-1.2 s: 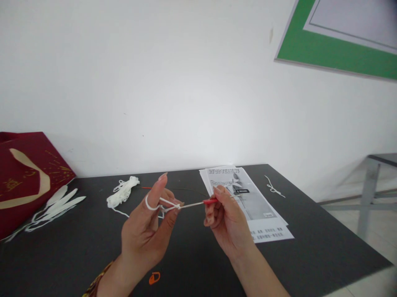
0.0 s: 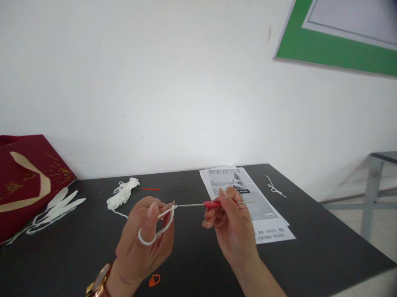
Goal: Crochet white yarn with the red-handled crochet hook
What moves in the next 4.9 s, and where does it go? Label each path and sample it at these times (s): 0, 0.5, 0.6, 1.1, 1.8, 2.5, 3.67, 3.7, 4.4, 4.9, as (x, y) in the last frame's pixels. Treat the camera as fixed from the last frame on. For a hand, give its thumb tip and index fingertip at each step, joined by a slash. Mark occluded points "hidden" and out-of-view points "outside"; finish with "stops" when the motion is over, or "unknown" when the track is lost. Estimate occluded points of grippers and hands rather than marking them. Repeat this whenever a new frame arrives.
red-handled crochet hook: (214, 205) (225, 220) (225, 219) (220, 212) (214, 205) (205, 203) (213, 201) (213, 201) (211, 200) (210, 198)
white yarn: (167, 214) (167, 202) (167, 202) (165, 214) (165, 220) (165, 219) (167, 205) (169, 205) (179, 205) (179, 204)
left hand: (169, 213)/(174, 202) (178, 201)/(165, 172) (176, 202)/(159, 171) (167, 209)/(174, 195) (169, 213)/(174, 198) (166, 214)/(174, 210) (173, 207)/(157, 181) (175, 206)/(158, 178) (189, 208)/(187, 184) (190, 207)/(181, 176)
right hand: (220, 190)/(222, 206) (225, 216)/(228, 219) (227, 214)/(228, 217) (226, 205)/(226, 212) (217, 194)/(217, 203) (209, 192)/(211, 201) (219, 191)/(221, 202) (221, 191)/(223, 203) (214, 193)/(215, 200) (214, 192)/(215, 198)

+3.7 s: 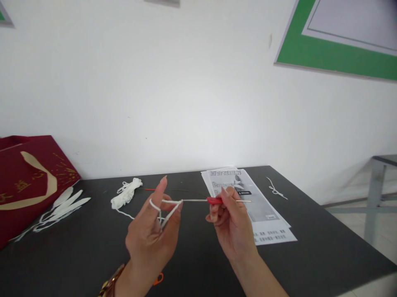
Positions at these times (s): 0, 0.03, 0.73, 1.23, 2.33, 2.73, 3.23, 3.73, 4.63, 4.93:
red-handled crochet hook: (216, 200) (217, 200) (214, 199) (213, 198) (208, 198) (205, 198) (207, 198) (205, 200) (208, 202) (210, 205)
white yarn: (172, 204) (174, 204) (183, 204) (183, 203) (184, 202) (184, 203) (185, 202) (181, 200) (186, 203) (186, 201)
left hand: (178, 206)/(163, 180) (179, 205)/(164, 178) (193, 207)/(190, 184) (194, 205)/(185, 176) (193, 205)/(173, 171) (193, 204)/(170, 171) (192, 201)/(191, 180) (191, 198)/(181, 179) (192, 200)/(186, 181) (192, 198)/(186, 180)
right hand: (222, 191)/(224, 202) (224, 191)/(226, 202) (217, 193)/(218, 200) (217, 192)/(218, 198) (209, 193)/(212, 197) (207, 192)/(210, 197) (208, 192)/(210, 195) (190, 205)/(194, 196) (196, 202)/(192, 198) (199, 200)/(194, 197)

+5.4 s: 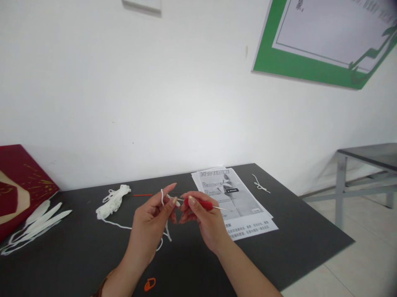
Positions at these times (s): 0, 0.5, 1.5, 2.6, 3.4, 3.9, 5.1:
red-handled crochet hook: (200, 204) (201, 206) (204, 211) (206, 216) (207, 207) (204, 211) (203, 208)
white yarn: (174, 203) (174, 206) (177, 211) (179, 207) (175, 212) (174, 215) (176, 222)
left hand: (176, 198)/(174, 184) (181, 206)/(173, 181) (180, 209)/(179, 180) (182, 210)/(174, 178) (162, 210)/(173, 183) (168, 208)/(176, 183) (169, 226)/(186, 200)
right hand: (189, 198)/(184, 197) (184, 209)/(187, 204) (186, 211)/(190, 208) (185, 209)/(192, 208) (188, 208)/(195, 199) (184, 212)/(190, 202) (182, 219)/(188, 205)

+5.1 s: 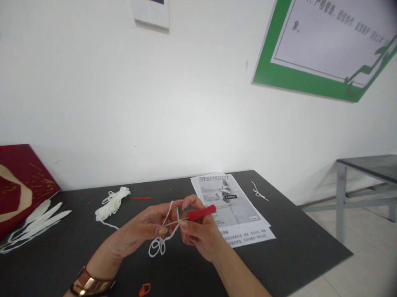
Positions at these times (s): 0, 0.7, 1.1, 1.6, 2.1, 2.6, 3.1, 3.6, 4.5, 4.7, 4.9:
red-handled crochet hook: (200, 213) (199, 221) (199, 220) (198, 222) (188, 210) (187, 207) (187, 210) (187, 211) (196, 206) (193, 224) (192, 226)
white yarn: (174, 226) (174, 223) (174, 220) (172, 217) (163, 213) (165, 213) (157, 219) (155, 222) (164, 208) (166, 206) (167, 204)
left hand: (166, 229)/(184, 205) (177, 216)/(184, 195) (177, 216)/(181, 191) (173, 216)/(178, 189) (167, 210)/(171, 184) (164, 212)/(168, 181) (153, 220)/(167, 181) (148, 226)/(167, 184) (164, 210)/(161, 175) (168, 204)/(158, 174) (169, 204)/(159, 173)
right hand: (180, 223)/(185, 209) (175, 225)/(180, 215) (177, 221)/(181, 214) (177, 217)/(180, 215) (182, 208)/(184, 207) (187, 203)/(187, 204) (185, 209)/(185, 206) (188, 206)/(187, 208) (192, 205)/(191, 203) (185, 227)/(183, 216) (185, 228)/(182, 216)

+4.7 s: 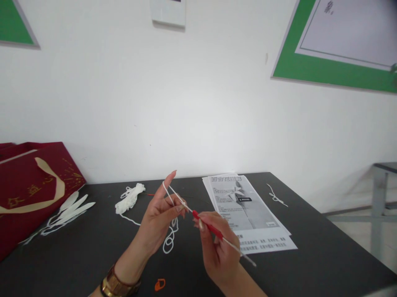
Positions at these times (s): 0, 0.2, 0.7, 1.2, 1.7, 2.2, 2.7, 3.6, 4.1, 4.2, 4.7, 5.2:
red-handled crochet hook: (209, 227) (208, 229) (203, 214) (209, 212) (219, 215) (225, 222) (226, 224) (224, 255) (214, 263) (214, 262) (209, 254) (191, 237)
white yarn: (181, 205) (183, 204) (177, 211) (175, 231) (176, 237) (177, 234) (176, 232) (175, 223) (170, 219) (172, 219) (173, 220) (178, 209)
left hand: (184, 204)/(173, 173) (185, 204)/(174, 172) (173, 216)/(174, 174) (168, 232)/(182, 182) (168, 236)/(185, 185) (168, 234)/(185, 184) (167, 232)/(183, 183) (169, 224)/(182, 181) (165, 222)/(179, 177) (167, 222)/(180, 178) (168, 224)/(177, 176) (178, 211)/(158, 170)
right hand: (201, 228)/(199, 218) (201, 229)/(198, 217) (200, 215)/(197, 208) (213, 205)/(208, 210) (222, 209)/(218, 215) (228, 222)/(222, 223) (230, 226)/(223, 226) (217, 256)/(208, 248) (208, 265)/(201, 254) (208, 261)/(201, 251) (203, 253)/(195, 245) (194, 252)/(182, 244)

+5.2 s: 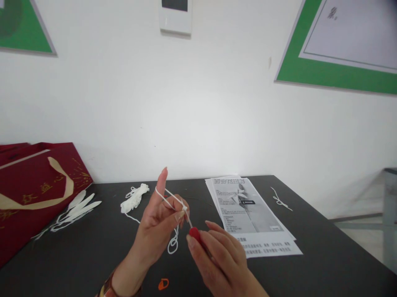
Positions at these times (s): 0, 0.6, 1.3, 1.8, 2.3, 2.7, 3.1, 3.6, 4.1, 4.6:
red-handled crochet hook: (196, 237) (223, 244) (196, 236) (219, 219) (199, 239) (221, 233) (227, 230) (223, 215) (214, 207) (215, 208)
white yarn: (184, 209) (182, 211) (181, 209) (183, 213) (180, 214) (174, 218) (177, 221) (182, 220) (185, 210) (182, 206)
left hand: (183, 210)/(164, 170) (181, 211)/(174, 171) (181, 211)/(166, 173) (184, 212)/(162, 172) (178, 216)/(174, 173) (171, 218)/(176, 171) (173, 220)/(180, 173) (181, 217)/(180, 173) (188, 209)/(177, 172) (188, 206)/(184, 176)
right hand: (198, 251)/(187, 243) (213, 241)/(205, 231) (200, 254)/(186, 245) (214, 219)/(210, 215) (203, 258)/(187, 246) (214, 233)/(210, 227) (223, 232)/(218, 226) (222, 208)/(216, 212) (213, 203)/(207, 203) (214, 202)/(208, 203)

